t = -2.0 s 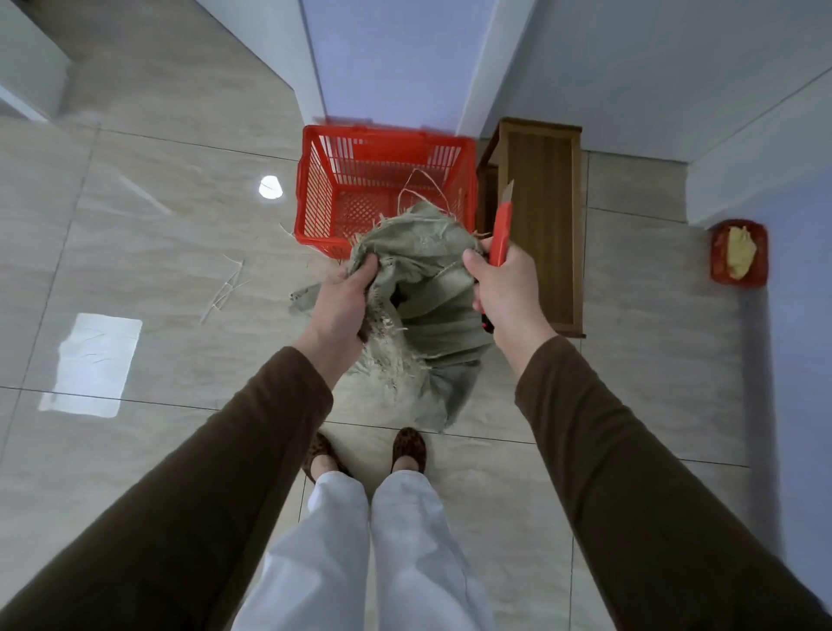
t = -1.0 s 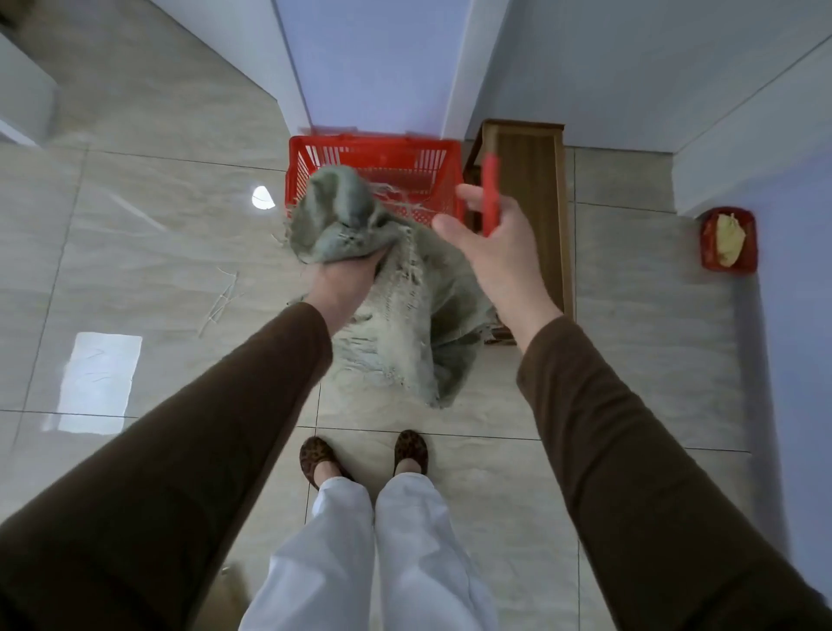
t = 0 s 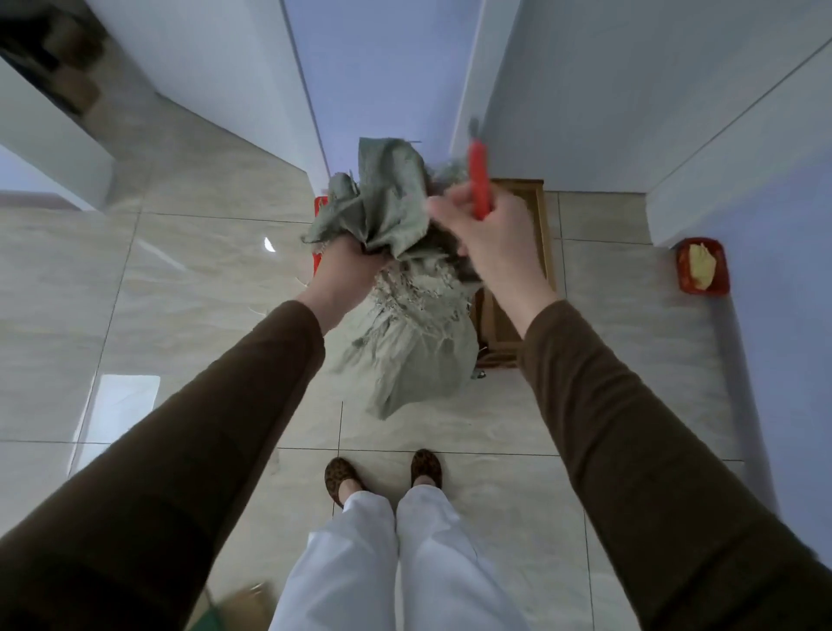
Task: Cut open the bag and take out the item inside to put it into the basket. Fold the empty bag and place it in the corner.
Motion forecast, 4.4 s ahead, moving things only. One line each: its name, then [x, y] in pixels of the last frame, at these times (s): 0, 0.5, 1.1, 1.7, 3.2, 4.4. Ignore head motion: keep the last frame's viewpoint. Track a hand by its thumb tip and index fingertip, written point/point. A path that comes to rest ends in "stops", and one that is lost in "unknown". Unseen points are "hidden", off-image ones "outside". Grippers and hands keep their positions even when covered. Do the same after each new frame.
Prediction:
green woven sack: [406, 267] [415, 183] [389, 229] [397, 183] [359, 186] [404, 165]
red utility knife: [480, 189] [431, 296] [446, 188] [447, 195] [456, 191] [521, 178]
left hand: [390, 259]/[390, 242] [411, 128]/[420, 139] [373, 219]/[366, 219] [420, 143]/[434, 157] [274, 118]/[292, 127] [292, 56]/[310, 71]
right hand: [431, 200]/[444, 214] [416, 246]/[409, 239] [396, 184]/[405, 192] [397, 205]/[420, 188] [437, 180]/[431, 184] [492, 183]/[492, 183]

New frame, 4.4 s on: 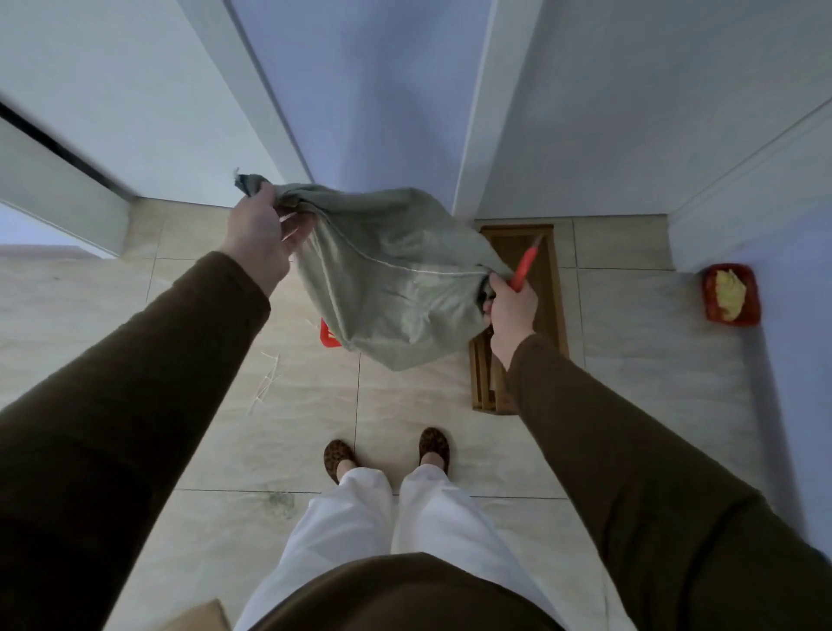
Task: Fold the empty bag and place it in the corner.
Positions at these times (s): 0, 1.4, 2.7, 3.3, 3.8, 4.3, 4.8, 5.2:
green woven sack: [397, 273] [397, 238] [373, 152] [368, 71] [357, 48] [382, 194] [389, 223] [386, 216]
red utility knife: [521, 273] [439, 78] outside outside outside outside outside outside
left hand: [274, 187]/[295, 195] [340, 168]/[331, 161] outside outside outside outside outside outside
right hand: [491, 278]/[492, 276] [381, 105]/[391, 94] outside outside outside outside outside outside

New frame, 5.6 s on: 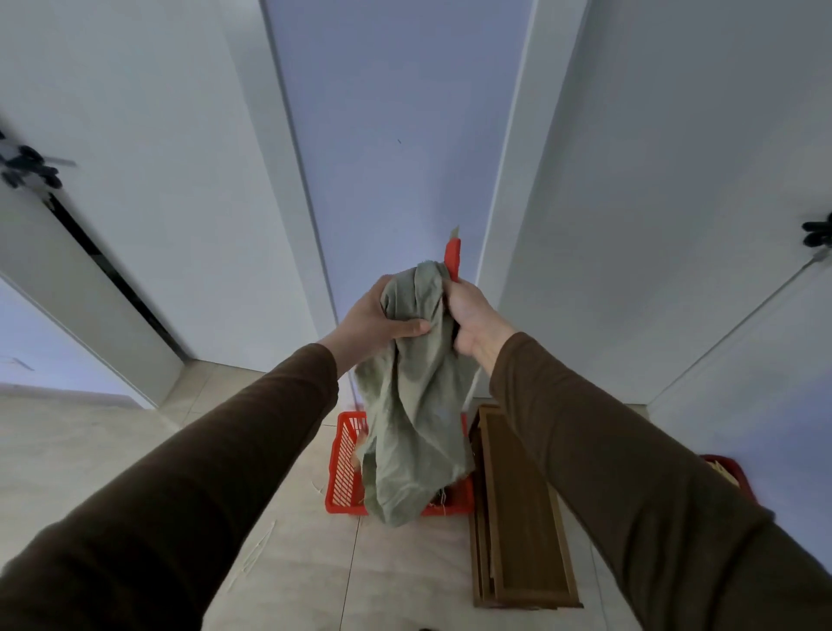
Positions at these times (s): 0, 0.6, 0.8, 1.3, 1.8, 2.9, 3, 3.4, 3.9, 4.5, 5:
green woven sack: [415, 390] [410, 388] [419, 400] [405, 448] [411, 431] [406, 422] [406, 423] [400, 425] [422, 444] [417, 417] [414, 390]
red utility knife: [452, 263] [441, 279] [455, 289] [458, 297] [462, 304] [460, 313] [458, 313] [456, 324] [467, 323] [470, 326] [456, 338]
left hand: [429, 328]/[414, 289] [412, 273]/[411, 288] [427, 298]/[389, 267] [426, 315]/[423, 309] [431, 301]/[406, 298] [438, 338]/[402, 284] [433, 332]/[399, 285] [422, 291]/[413, 310] [438, 349]/[396, 293] [444, 347]/[405, 315] [426, 322]/[408, 321]
right hand: [423, 269]/[412, 281] [405, 311]/[410, 298] [419, 291]/[415, 299] [417, 296]/[437, 291] [419, 304]/[426, 292] [421, 300]/[420, 306] [420, 295]/[422, 305] [409, 333]/[429, 300] [424, 309]/[424, 324] [424, 322]/[435, 310] [410, 348]/[449, 308]

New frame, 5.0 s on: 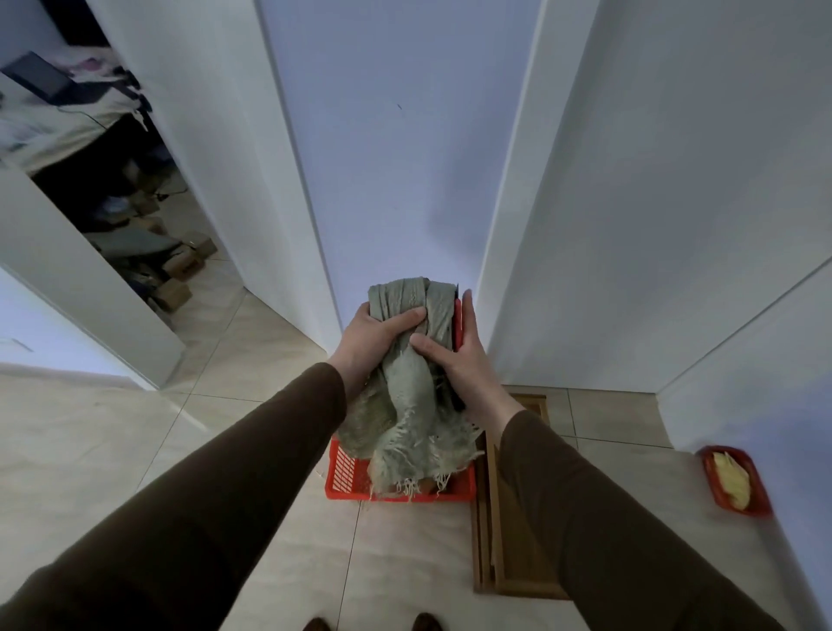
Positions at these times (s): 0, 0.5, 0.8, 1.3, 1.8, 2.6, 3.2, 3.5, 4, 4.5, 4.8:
green woven sack: [412, 384] [425, 380] [414, 360] [431, 355] [490, 369] outside outside outside outside outside outside
red utility knife: [459, 328] [466, 322] [462, 335] [478, 341] [545, 392] outside outside outside outside outside outside
left hand: [426, 311]/[407, 309] [437, 370]/[389, 296] [413, 326]/[404, 329] [449, 362]/[401, 307] [498, 367]/[457, 347] outside outside outside outside outside outside
right hand: [409, 339]/[452, 295] [424, 308]/[442, 322] [414, 337]/[446, 307] [439, 335]/[445, 334] [493, 378]/[515, 364] outside outside outside outside outside outside

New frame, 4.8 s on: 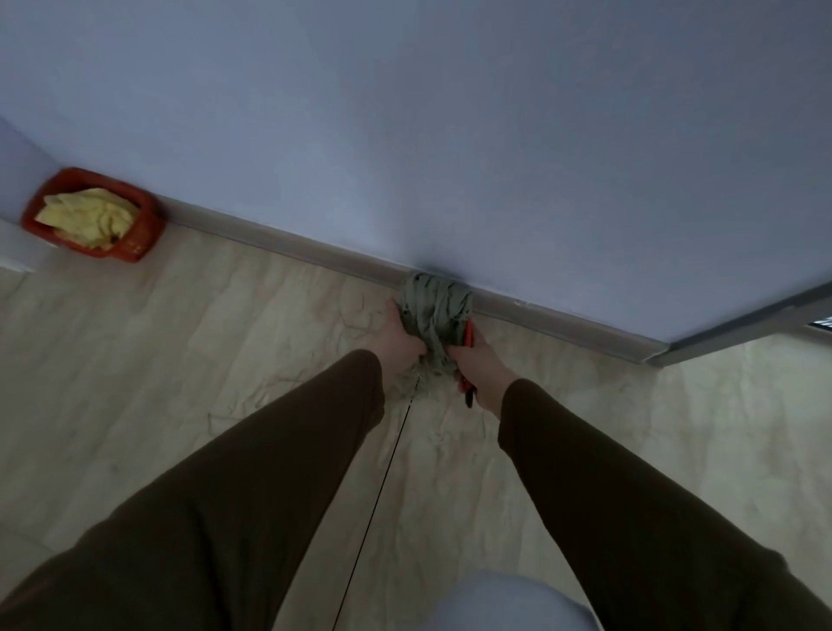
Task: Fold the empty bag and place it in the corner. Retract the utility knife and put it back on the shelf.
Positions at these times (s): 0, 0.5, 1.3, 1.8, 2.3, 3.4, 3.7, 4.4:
green woven sack: [433, 319] [426, 328] [401, 335] stops
red utility knife: [468, 354] [494, 340] [311, 297] hidden hidden hidden hidden outside
left hand: [425, 350]/[385, 297] [385, 326]/[386, 292] [200, 342]/[233, 289] unknown
right hand: [435, 342]/[451, 320] [476, 338]/[488, 318] [296, 277]/[298, 269] unknown

